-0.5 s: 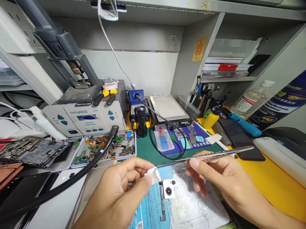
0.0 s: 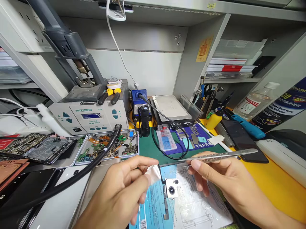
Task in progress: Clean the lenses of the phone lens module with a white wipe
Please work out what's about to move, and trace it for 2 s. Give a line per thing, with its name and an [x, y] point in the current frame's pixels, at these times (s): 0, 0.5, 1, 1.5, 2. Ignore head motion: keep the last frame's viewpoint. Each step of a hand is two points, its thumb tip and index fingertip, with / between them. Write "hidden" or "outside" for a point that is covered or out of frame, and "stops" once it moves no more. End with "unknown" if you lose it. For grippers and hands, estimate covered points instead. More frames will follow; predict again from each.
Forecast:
white wipe: [153, 174] [151, 176] [156, 177] [159, 169] [158, 176]
metal tweezers: [211, 158] [215, 159] [227, 163] [224, 159] [226, 164]
left hand: [156, 169]/[154, 166] [149, 169]/[159, 173] [153, 170]/[153, 175] [154, 165]/[160, 179] [153, 171]/[158, 196]
right hand: [191, 162]/[191, 176] [192, 163]/[188, 164] [196, 162]/[191, 163] [197, 159]/[191, 162] [197, 165]/[191, 171]

